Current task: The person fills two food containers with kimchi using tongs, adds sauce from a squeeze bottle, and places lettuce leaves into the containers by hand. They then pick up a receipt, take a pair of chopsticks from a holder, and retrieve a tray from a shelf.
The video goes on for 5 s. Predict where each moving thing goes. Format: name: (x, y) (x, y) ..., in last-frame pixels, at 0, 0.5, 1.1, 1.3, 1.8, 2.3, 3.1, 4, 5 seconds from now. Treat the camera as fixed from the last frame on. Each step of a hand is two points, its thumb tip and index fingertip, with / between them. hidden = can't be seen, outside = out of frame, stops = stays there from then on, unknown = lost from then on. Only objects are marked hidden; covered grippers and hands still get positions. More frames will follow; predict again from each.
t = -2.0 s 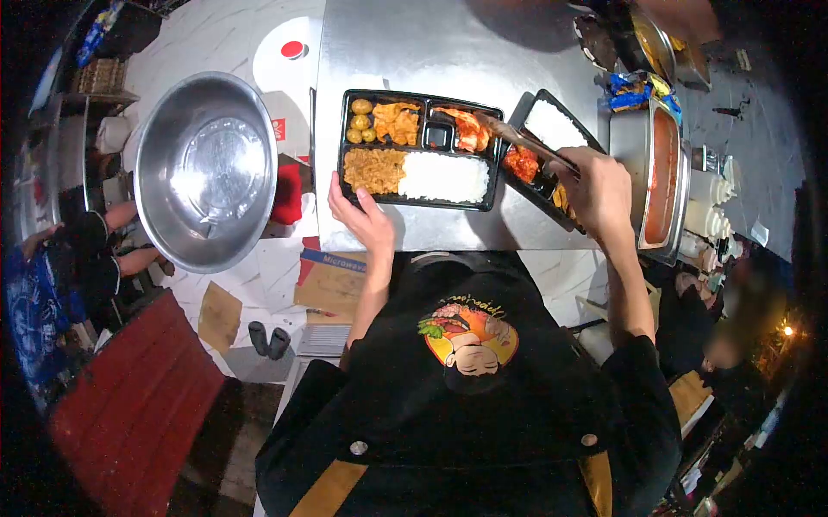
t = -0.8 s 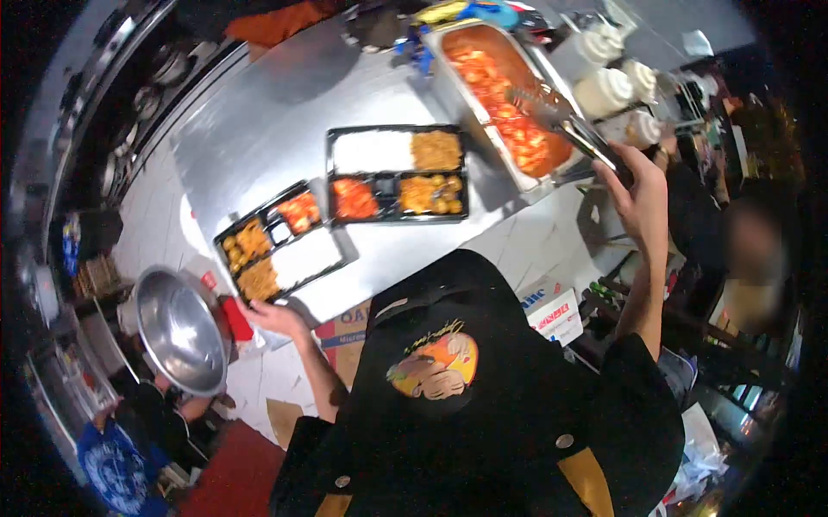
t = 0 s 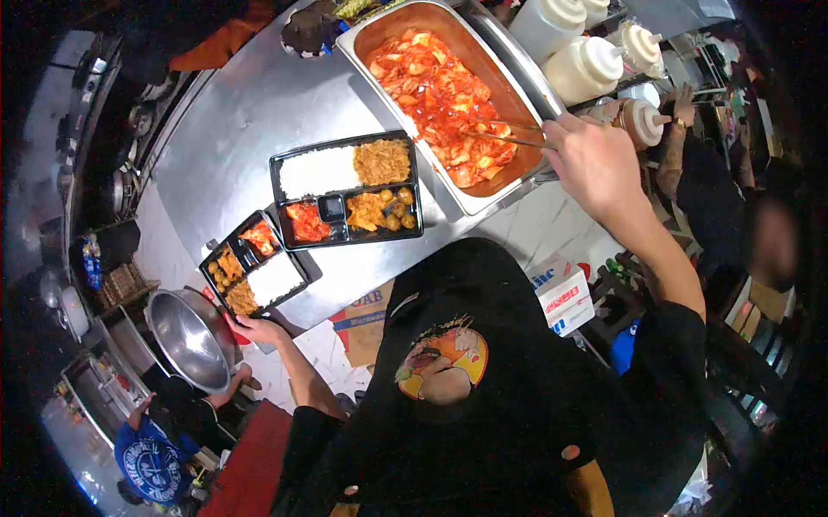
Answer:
metal tongs: (520, 134) (528, 122) (472, 104) (465, 103) (486, 96) (487, 88) (467, 108) (500, 127) (243, 275)
right hand: (557, 147)/(561, 137) (579, 140)/(577, 123) (510, 114)/(521, 103) (499, 110)/(504, 99) (539, 113)/(538, 99) (541, 106)/(541, 92) (503, 118)/(510, 113) (544, 144)/(556, 130) (267, 269)/(272, 250)

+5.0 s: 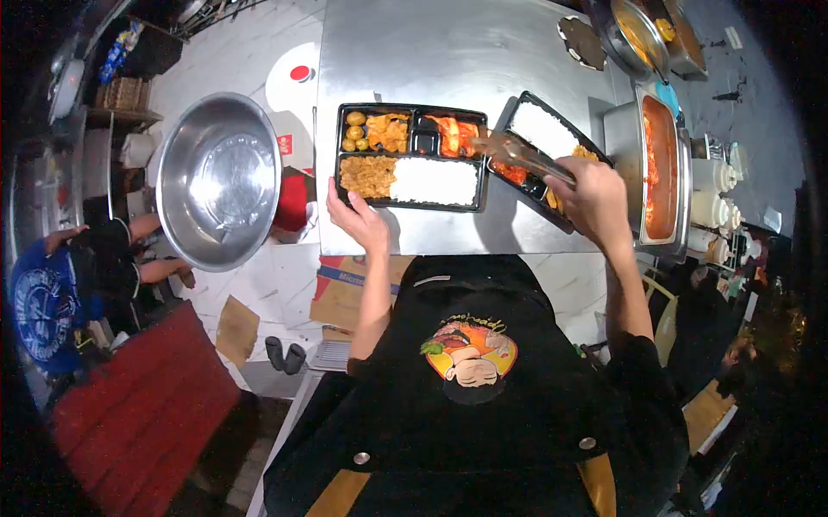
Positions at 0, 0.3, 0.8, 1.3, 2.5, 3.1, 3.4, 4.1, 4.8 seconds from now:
metal tongs: (528, 159) (496, 150) (496, 136) (507, 153) (649, 190) (648, 209) stops
left hand: (353, 189)/(331, 178) (353, 188)/(331, 177) (356, 185)/(333, 175) (354, 184)/(332, 173) (589, 151)/(576, 124) (723, 276)/(725, 269) (698, 308)/(693, 304) (722, 231)/(723, 221) (682, 257)/(691, 245)
right hand: (552, 174)/(561, 165) (517, 159)/(528, 153) (520, 148)/(528, 146) (536, 173)/(540, 166) (655, 215)/(661, 216) (655, 290)/(651, 282) (596, 293)/(591, 291) (637, 287)/(632, 286) (688, 236)/(705, 225)

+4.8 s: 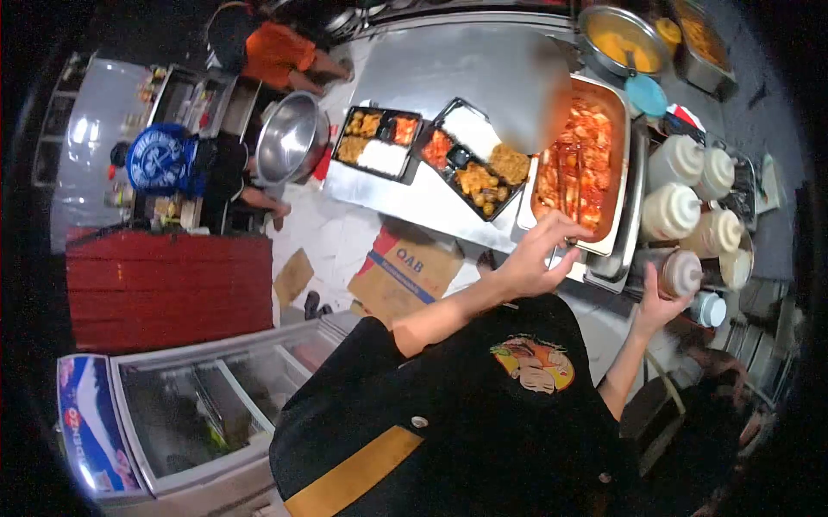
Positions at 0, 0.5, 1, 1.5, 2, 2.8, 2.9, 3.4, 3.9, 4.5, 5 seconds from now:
translucent white squeeze bottle: (674, 163) (674, 163) (674, 163) (674, 163) (674, 163) (674, 163) (678, 169) (670, 146) (664, 148) (659, 176) (670, 169)
left hand: (573, 248)/(586, 230) (651, 185)/(662, 156) (682, 229)/(707, 208) (675, 235)/(706, 203) (645, 198)/(659, 179) (668, 174)/(677, 139) (681, 184)/(694, 136) (690, 128)/(689, 109) (676, 111)/(686, 97) (691, 179)/(697, 138) (675, 243)/(700, 196)
right hand: (647, 261)/(690, 256) (643, 311)/(705, 297) (670, 364)/(696, 363) (722, 248)/(757, 247) (711, 235)/(747, 197) (711, 244)/(740, 203) (733, 221)/(752, 188) (711, 170)/(728, 147) (714, 176)/(734, 150) (717, 226)/(736, 206) (715, 225)/(734, 203)

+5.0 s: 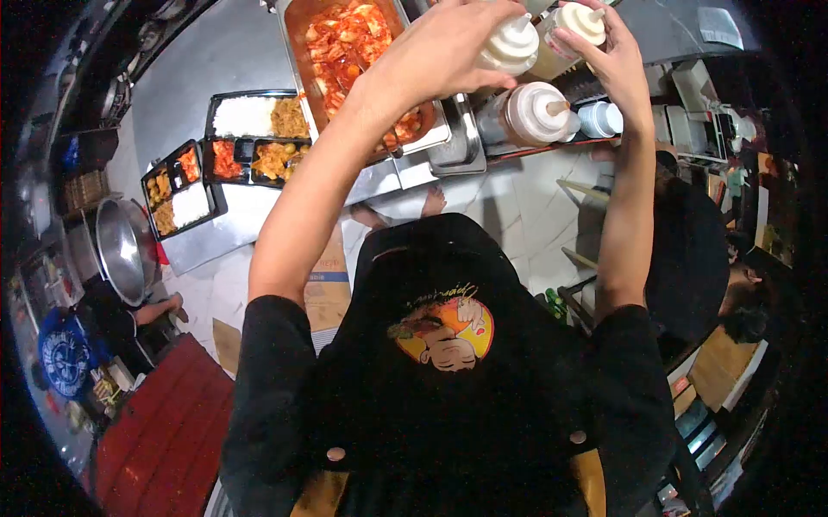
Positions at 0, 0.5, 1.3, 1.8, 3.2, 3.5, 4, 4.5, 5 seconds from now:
large squeeze bottle of creamy sauce: (502, 49) (492, 47) (190, 231) (306, 216) (278, 214) (283, 213) (301, 214) (275, 213) (273, 219)
translucent white squeeze bottle: (464, 8) outside stops
squeeze bottle of yellowish sauce: (567, 39) (564, 39) (541, 46) stops
left hand: (517, 79)/(519, 10) (505, 75)/outside (185, 317)/(113, 171) (229, 238)/(225, 215) (213, 246)/(209, 238) (209, 246)/(205, 238) (213, 246)/(208, 237) (209, 246)/(204, 237) (213, 238)/(215, 235)
right hand: (559, 33)/outside (559, 25)/outside (348, 344)/(309, 198) (277, 245)/(289, 187) (244, 230)/(270, 175) (252, 232)/(274, 175) (271, 230)/(292, 176) (237, 228)/(269, 178) (240, 247)/(260, 190)

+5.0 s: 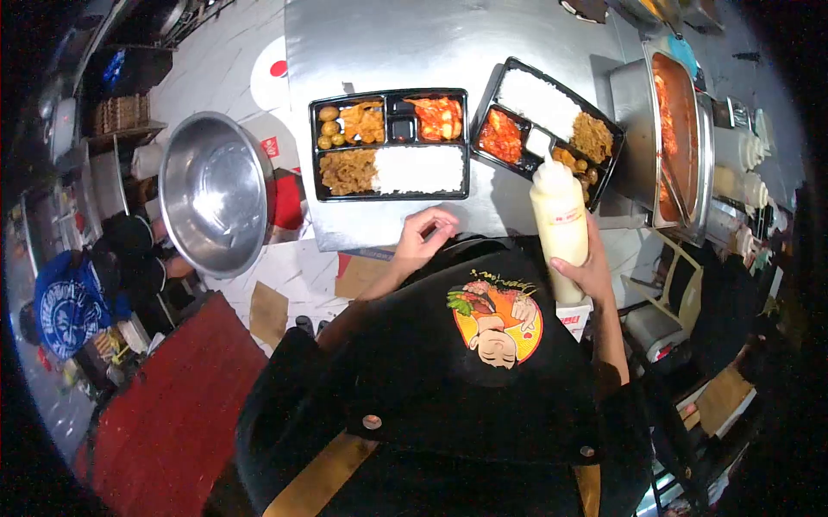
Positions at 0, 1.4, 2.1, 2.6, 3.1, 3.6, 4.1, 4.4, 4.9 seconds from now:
large squeeze bottle of creamy sauce: (561, 230) (479, 200) (465, 199) (465, 199) (477, 204) (452, 191) (477, 230) (721, 127) (777, 180)
left hand: (450, 224)/(454, 220) (370, 210)/(371, 205) (369, 212)/(366, 205) (369, 211)/(366, 205) (370, 209)/(370, 205) (410, 237)/(396, 204) (520, 276)/(511, 192) unknown
right hand: (552, 258)/(574, 202) (468, 220)/(476, 163) (448, 214)/(456, 163) (445, 214)/(457, 164) (461, 227)/(475, 166) (457, 243)/(474, 166) (531, 292)/(555, 227) (637, 294)/(643, 279) (733, 289)/(728, 280)

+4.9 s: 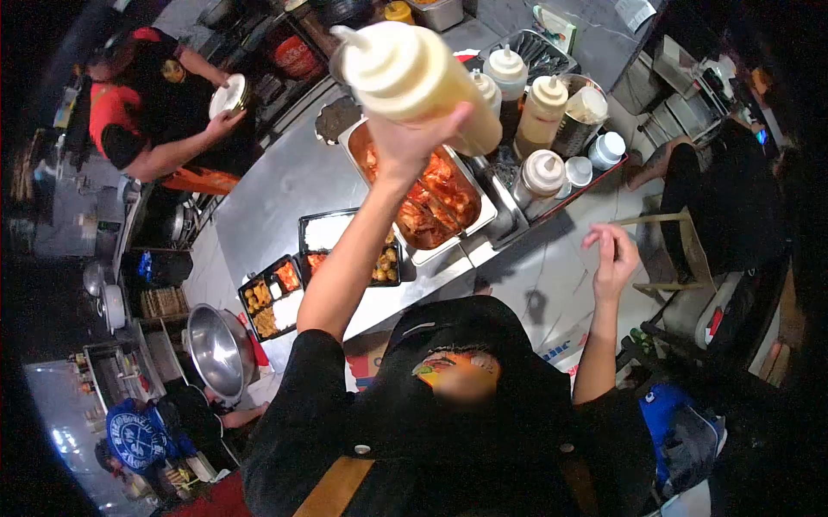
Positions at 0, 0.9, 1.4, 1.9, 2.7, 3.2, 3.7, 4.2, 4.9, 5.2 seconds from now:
large squeeze bottle of creamy sauce: (424, 88) (519, 132) (505, 145) (505, 145) (505, 145) (505, 145) (505, 145) hidden hidden hidden
rectangular steel pan lid: (495, 191) (495, 191) (477, 167) (485, 183) (393, 198) (421, 170) (437, 166) (437, 166) hidden hidden
left hand: (467, 105)/(424, 65) (526, 152)/(515, 99) (489, 172)/(481, 135) (449, 235)/(452, 224) (347, 204)/(357, 191) (383, 195)/(364, 176) (406, 198)/(379, 186) (386, 395)/(375, 386) outside outside
right hand: (603, 228)/(591, 224) (548, 166)/(544, 158) (510, 233)/(514, 227) (521, 246)/(523, 242) (418, 278)/(404, 271) (427, 263)/(403, 238) (424, 328)/(421, 323) (393, 381)/(393, 388) outside (422, 510)/(425, 508)

